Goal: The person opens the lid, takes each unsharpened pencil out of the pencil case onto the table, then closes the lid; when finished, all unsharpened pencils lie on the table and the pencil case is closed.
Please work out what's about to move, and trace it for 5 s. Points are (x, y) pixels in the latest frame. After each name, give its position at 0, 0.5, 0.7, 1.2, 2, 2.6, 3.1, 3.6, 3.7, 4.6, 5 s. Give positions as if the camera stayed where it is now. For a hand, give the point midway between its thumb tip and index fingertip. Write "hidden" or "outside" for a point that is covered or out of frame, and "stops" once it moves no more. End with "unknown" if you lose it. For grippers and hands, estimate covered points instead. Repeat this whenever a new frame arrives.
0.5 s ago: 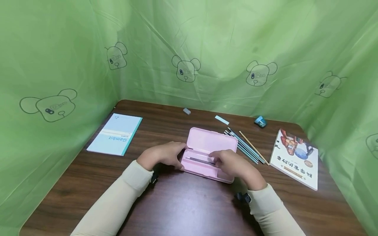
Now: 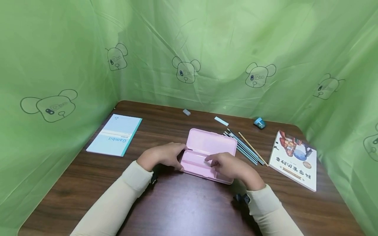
black pencil: (208, 164) (209, 166) (209, 164) (225, 139) (251, 140) (251, 145) stops
left hand: (184, 162) (184, 163) (184, 163) (184, 162) (185, 162) (185, 162) (185, 162) (184, 163) (184, 163) (187, 157) (207, 150)
right hand: (210, 167) (209, 166) (210, 165) (228, 143) (251, 140) (251, 141) (250, 141) (236, 138) (234, 138) (224, 157) (216, 149)

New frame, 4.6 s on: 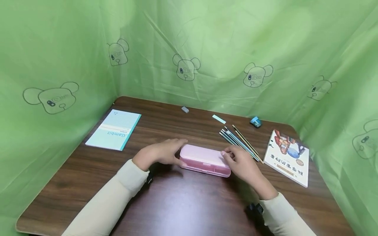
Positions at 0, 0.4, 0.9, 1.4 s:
left hand: (186, 153) (206, 146) unknown
right hand: (222, 153) (214, 145) (209, 147) (208, 147)

